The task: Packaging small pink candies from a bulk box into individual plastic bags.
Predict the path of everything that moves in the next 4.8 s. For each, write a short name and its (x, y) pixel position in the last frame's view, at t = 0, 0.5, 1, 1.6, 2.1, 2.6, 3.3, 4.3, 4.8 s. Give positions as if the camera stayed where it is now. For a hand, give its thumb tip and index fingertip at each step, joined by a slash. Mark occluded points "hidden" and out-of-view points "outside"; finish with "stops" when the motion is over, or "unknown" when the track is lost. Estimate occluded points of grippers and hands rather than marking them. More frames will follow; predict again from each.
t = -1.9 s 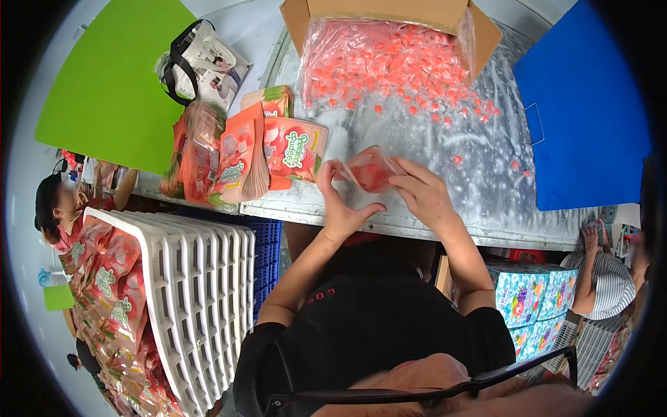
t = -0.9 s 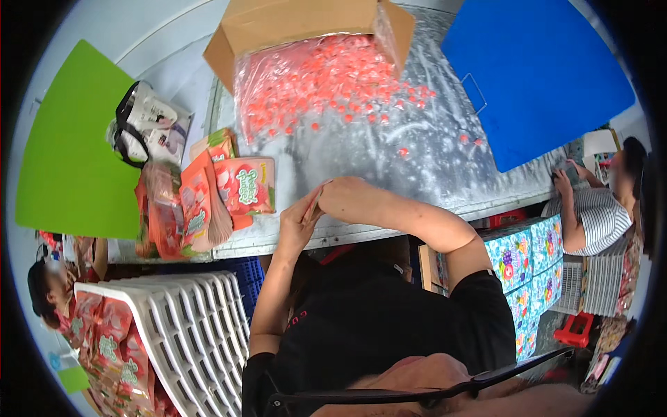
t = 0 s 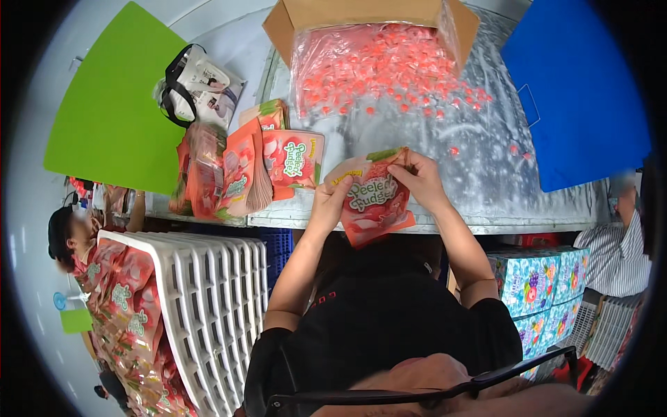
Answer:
red printed candy pouch: (372, 198) (368, 199) (362, 202) (296, 199) (97, 285) (121, 295) stops
left hand: (349, 177)/(358, 169) (348, 179)/(357, 173) (336, 177)/(353, 178) (259, 183)/(283, 178) (91, 309)/(96, 292) (125, 261)/(105, 254) (221, 189)/(214, 187) (305, 163)/(305, 167) (320, 168)/(317, 175)
right hand: (389, 167)/(386, 163) (380, 174)/(375, 170) (378, 171)/(373, 172) (321, 144)/(316, 152) (289, 135)/(276, 135) (335, 152)/(328, 156) (354, 163)/(347, 166) (355, 177)/(351, 160) (332, 176)/(320, 162)

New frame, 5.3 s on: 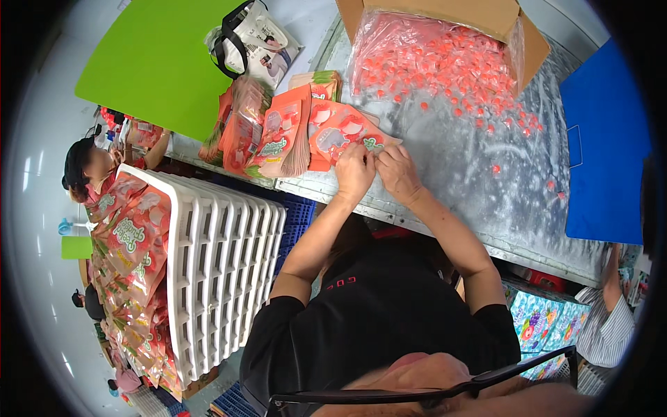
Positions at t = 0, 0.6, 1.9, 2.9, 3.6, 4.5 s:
red printed candy pouch: (349, 138) (346, 147) (376, 213) (363, 209) (343, 197) (367, 187)
handful of pink wrapped candies: hidden hidden (469, 106) (430, 164) (432, 168) hidden
left hand: (370, 151)/(365, 156) (397, 162)/(392, 161) (366, 228)/(377, 185) (352, 229)/(359, 187) (341, 218)/(338, 180) (372, 209)/(370, 165)
right hand: (378, 167)/(375, 162) (369, 185)/(362, 172) (444, 106)/(456, 93) (437, 163)/(438, 151) (464, 155)/(460, 142) (427, 144)/(426, 143)

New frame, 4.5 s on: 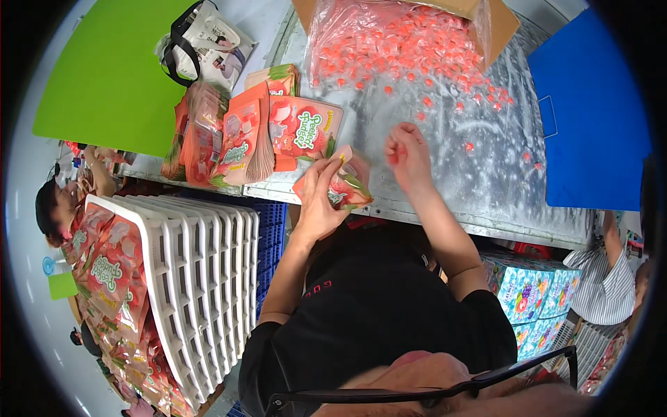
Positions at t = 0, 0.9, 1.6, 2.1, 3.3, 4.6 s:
red printed candy pouch: (339, 182) (347, 169) (333, 176) (332, 179) (360, 173) (339, 175)
handful of pink wrapped candies: hidden (413, 95) (407, 115) (411, 135) (389, 151) hidden
left hand: (346, 204)/(339, 160) (358, 187)/(328, 148) (347, 196)/(318, 159) (346, 198)/(318, 162) (372, 192)/(355, 148) (349, 193)/(324, 156)
right hand: (397, 132)/(396, 130) (384, 134)/(395, 107) (393, 130)/(395, 112) (420, 146)/(429, 125) (402, 130)/(386, 132) (455, 115)/(454, 102)

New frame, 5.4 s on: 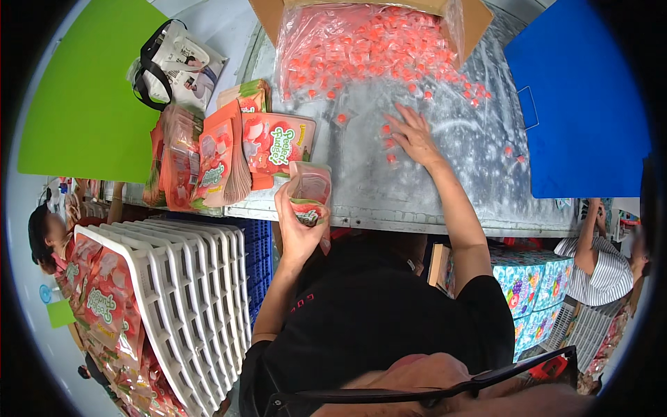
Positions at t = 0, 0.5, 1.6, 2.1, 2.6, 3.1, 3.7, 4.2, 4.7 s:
red printed candy pouch: (308, 195) (305, 197) (297, 199) (298, 197) (297, 198) (319, 203) (335, 178) (317, 178) (327, 183)
handful of pink wrapped candies: (394, 141) (360, 138) (376, 153) (358, 156) (359, 178) (363, 176) (345, 164) hidden hidden
left hand: (323, 213)/(293, 180) (320, 213)/(290, 181) (316, 213)/(283, 184) (316, 212)/(284, 184) (313, 211)/(282, 186) (329, 215)/(301, 181) (348, 199)/(315, 161) (332, 203)/(271, 163) (338, 198)/(325, 160)
right hand: (392, 137)/(387, 119) (347, 133)/(334, 120) (382, 142)/(378, 116) (346, 180)/(340, 149) (355, 199)/(344, 176) (354, 172)/(358, 170) (358, 146)/(344, 150) (352, 191)/(350, 183) (349, 200)/(349, 192)

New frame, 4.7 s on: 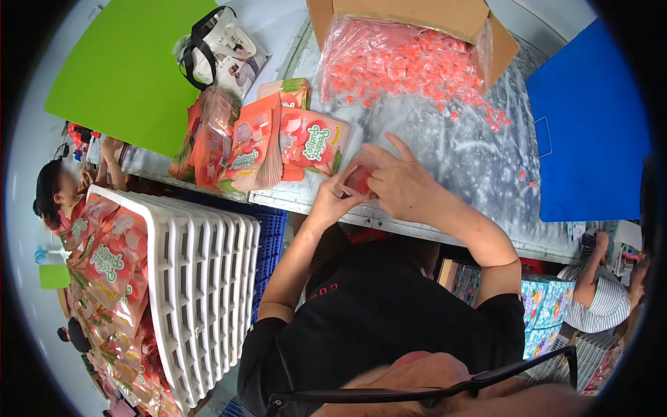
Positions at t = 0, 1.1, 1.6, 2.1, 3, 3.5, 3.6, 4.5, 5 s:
red printed candy pouch: (360, 179) (357, 188) (347, 197) (318, 205) (247, 236) (249, 222) (244, 219) (111, 234) (103, 190)
left hand: (366, 196)/(359, 159) (332, 172)/(345, 169) (326, 173)/(349, 174) (296, 176)/(310, 181) (208, 227)/(226, 211) (232, 206)/(243, 193) (219, 207)/(235, 195) (70, 232)/(60, 234) (112, 165)/(96, 161)
right hand: (379, 196)/(380, 190) (378, 165)/(373, 162) (380, 156)/(377, 156) (354, 151)/(352, 152) (258, 149)/(251, 142) (261, 137)/(252, 123) (262, 137)/(250, 123) (266, 146)/(256, 143) (292, 150)/(287, 152)

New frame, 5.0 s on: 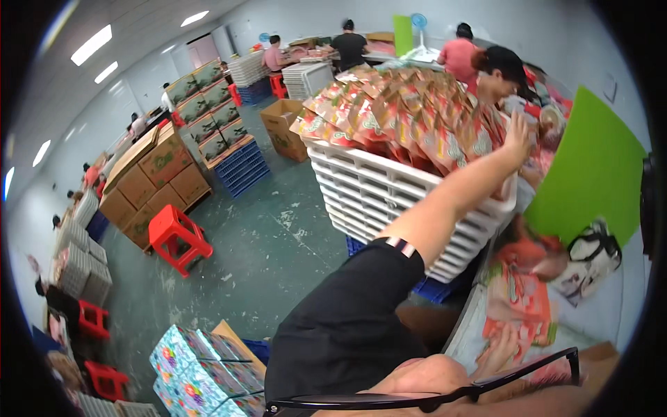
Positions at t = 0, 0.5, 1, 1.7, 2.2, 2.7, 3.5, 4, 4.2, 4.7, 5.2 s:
red printed candy pouch: (511, 141) (481, 121) (478, 114) (483, 127) stops
red printed candy pouch: (508, 336) (508, 336) (508, 336) (508, 336) (503, 341) (507, 344) (497, 348) (476, 356) (478, 352) (478, 350) (474, 355)
left hand: (524, 150)/(527, 130) (488, 155)/(493, 128) (486, 158)/(492, 135) (534, 284)/(544, 272) (483, 363)/(493, 355) (488, 364)/(484, 358) (485, 378)/(484, 372) (449, 377)/(448, 375) (448, 380)/(452, 373) (458, 378)/(452, 374) (456, 375)/(460, 368)
right hand: (505, 325)/(504, 320) (481, 197)/(488, 182) (478, 202)/(485, 198) (482, 330)/(485, 327) (459, 379)/(461, 378) (480, 369)/(495, 364) (471, 384)/(474, 383) (457, 383)/(457, 384) (454, 381)/(454, 383) (457, 375)/(461, 383) (448, 381)/(458, 377)

